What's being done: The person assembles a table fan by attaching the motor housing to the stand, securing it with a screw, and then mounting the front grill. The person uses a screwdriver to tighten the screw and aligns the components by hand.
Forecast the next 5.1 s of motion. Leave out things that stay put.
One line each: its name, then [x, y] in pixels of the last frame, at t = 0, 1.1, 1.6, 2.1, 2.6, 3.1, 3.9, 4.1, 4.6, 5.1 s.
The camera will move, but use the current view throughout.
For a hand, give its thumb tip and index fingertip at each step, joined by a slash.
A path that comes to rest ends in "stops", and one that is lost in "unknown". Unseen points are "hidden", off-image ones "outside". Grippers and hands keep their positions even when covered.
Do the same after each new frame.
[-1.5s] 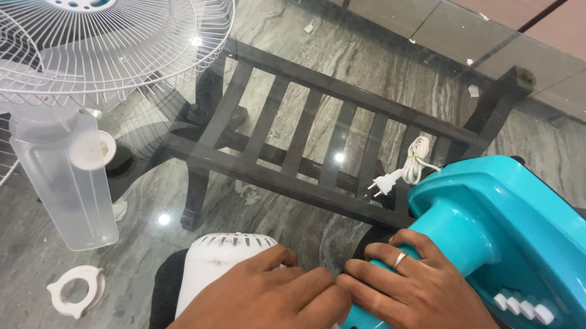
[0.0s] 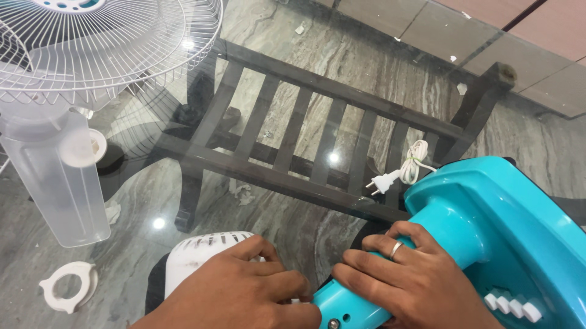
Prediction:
teal table fan body with white motor housing: [444, 238] [443, 231] [439, 232] [438, 226] [434, 226] [436, 227] [431, 220] [432, 221] [429, 219] [423, 213]
white wing-head screw: [298, 300] [342, 324] outside [349, 319] [340, 305] [347, 311] [361, 321] [365, 324] [359, 324] [357, 317]
left hand: outside/[303, 322] [307, 328]/[313, 307] [323, 320]/[322, 306] [336, 319]/[331, 293] [316, 316]/[323, 300] [334, 318]/[329, 303] outside/[359, 320] [343, 321]/[370, 308] outside/[349, 310] outside/[342, 290]
right hand: [361, 299]/[340, 268] [361, 294]/[340, 267] [362, 293]/[334, 262] [373, 295]/[332, 259] [372, 290]/[331, 258] [371, 287]/[333, 257] [379, 288]/[356, 278] [378, 298]/[357, 281] [381, 291]/[344, 282] [371, 300]/[353, 293]

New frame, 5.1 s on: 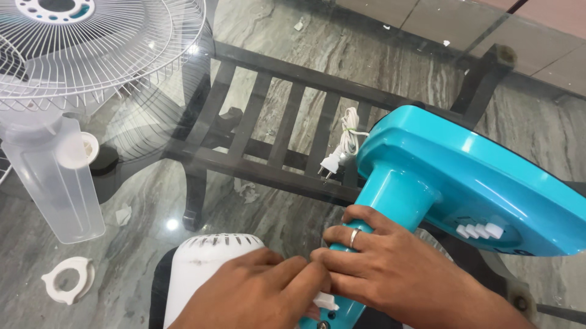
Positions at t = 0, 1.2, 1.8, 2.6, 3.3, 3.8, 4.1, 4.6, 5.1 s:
teal table fan body with white motor housing: [392, 199] [414, 209] [421, 215] [398, 222] [377, 220] [375, 209] [372, 205] [368, 202] [369, 201]
white wing-head screw: [323, 301] [303, 301] [304, 303] [303, 300] [314, 296] [310, 302] [355, 295] [338, 294] [322, 292]
left hand: [314, 314]/[310, 274] [287, 306]/[279, 287] [286, 309]/[285, 279] [297, 312]/[297, 289] [293, 311]/[316, 290] [291, 302]/[315, 293] [288, 322]/[350, 305] [296, 298]/[324, 302] [283, 319]/[306, 325]
right hand: [339, 285]/[321, 278] [352, 287]/[317, 258] [347, 290]/[314, 255] [354, 291]/[324, 250] [374, 288]/[356, 243] [357, 286]/[345, 250] [359, 286]/[345, 245] stops

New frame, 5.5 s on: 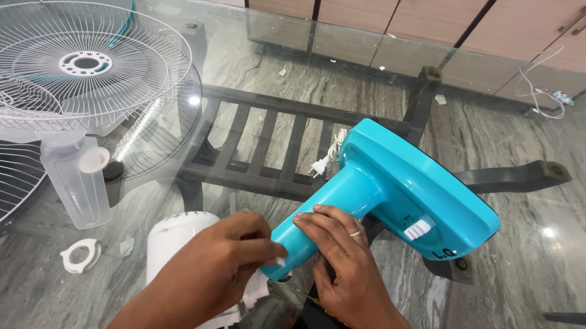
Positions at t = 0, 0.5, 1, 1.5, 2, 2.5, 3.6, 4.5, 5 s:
teal table fan body with white motor housing: [335, 196] [334, 199] [333, 204] [330, 205] [330, 205] [330, 205] [318, 211] [231, 240] [235, 196]
white wing-head screw: [279, 260] [276, 254] [271, 264] [268, 273] outside outside outside stops
left hand: [260, 272]/[283, 260] [260, 261]/[265, 252] [257, 270]/[268, 237] [239, 296]/[234, 263] outside/[212, 299] [41, 251]/[28, 240] outside/[123, 264] unknown
right hand: [317, 258]/[298, 219] [319, 258]/[297, 221] [306, 279]/[285, 244] [277, 262]/[280, 249] [229, 298]/[236, 275] [306, 248]/[301, 234] [242, 269]/[224, 255] [163, 199]/[179, 104] [287, 203]/[351, 60]

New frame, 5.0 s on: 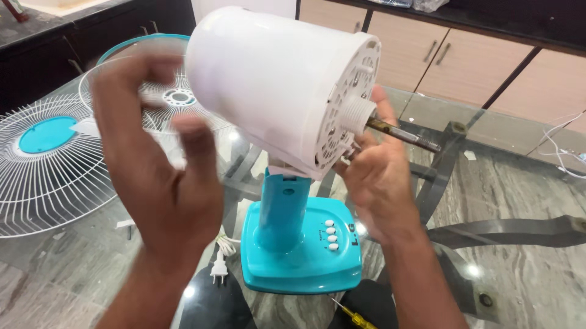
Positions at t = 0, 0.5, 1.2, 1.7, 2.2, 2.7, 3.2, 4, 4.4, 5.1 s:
teal table fan body with white motor housing: [284, 196] [285, 201] [290, 205] [292, 207] [286, 206] [308, 185] [332, 187] [374, 211] [417, 226] [437, 255]
left hand: [221, 116]/[192, 73] [277, 170]/[279, 142] [286, 168]/[282, 142] [290, 171]/[288, 153] [288, 170]/[286, 150] [316, 198]/[302, 150] [348, 194]/[312, 146] [369, 238]/[341, 159] [403, 221]/[411, 166] [400, 216]/[405, 179]
right hand: [338, 171]/[379, 97] [319, 170]/[330, 103] [348, 136]/[328, 117] [357, 144]/[340, 115] [295, 177]/[323, 128] [344, 133]/[326, 111] [394, 127]/[343, 98] [425, 154]/[402, 124] [539, 164]/[531, 117] [530, 182]/[523, 118]

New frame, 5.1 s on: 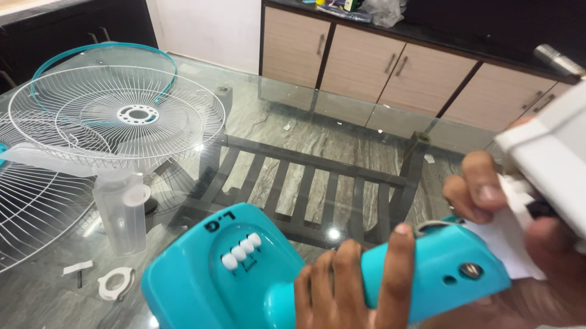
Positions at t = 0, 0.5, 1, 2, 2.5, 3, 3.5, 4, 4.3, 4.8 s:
teal table fan body with white motor housing: [426, 274] [425, 240] [411, 231] [353, 218] [327, 259] [311, 237] [317, 229] [317, 240] [315, 237] [311, 227]
left hand: [398, 250]/[406, 215] [394, 245]/[411, 192] [403, 247]/[442, 187] [366, 235]/[328, 185] [342, 249]/[321, 214] [281, 236]/[256, 178] [193, 158]/[243, 123] [244, 173]/[223, 77] [362, 191]/[236, 78] [407, 212]/[281, 93]
right hand: [537, 222]/[518, 150] [523, 203]/[542, 171] [536, 205]/[551, 152] [364, 157]/[384, 118] [338, 199]/[353, 140] [303, 205]/[324, 126] [325, 190]/[332, 117] [358, 198]/[341, 157] [378, 196]/[356, 163] [407, 202]/[367, 169]

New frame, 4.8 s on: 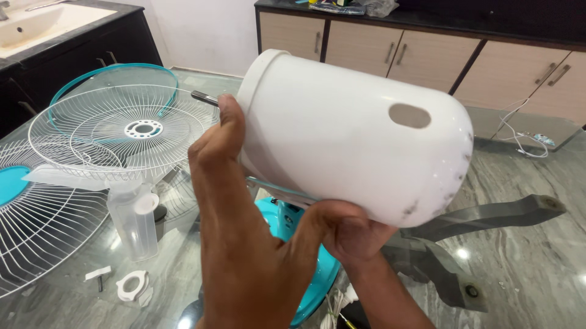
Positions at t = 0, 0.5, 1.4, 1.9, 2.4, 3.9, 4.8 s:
teal table fan body with white motor housing: [291, 224] [301, 223] [303, 225] [282, 209] [293, 206] [315, 213] [313, 215]
left hand: [361, 203]/[228, 105] [274, 177]/[241, 124] [290, 204]/[309, 181] [308, 218]/[294, 179] [325, 199]/[283, 181] [230, 138]/[250, 125] [306, 99]/[319, 92]
right hand: [392, 195]/[353, 165] [482, 173]/[420, 123] [416, 295]/[486, 219] [403, 236]/[444, 177] [388, 166]/[369, 149] [297, 274]/[323, 214] [289, 259]/[320, 212]

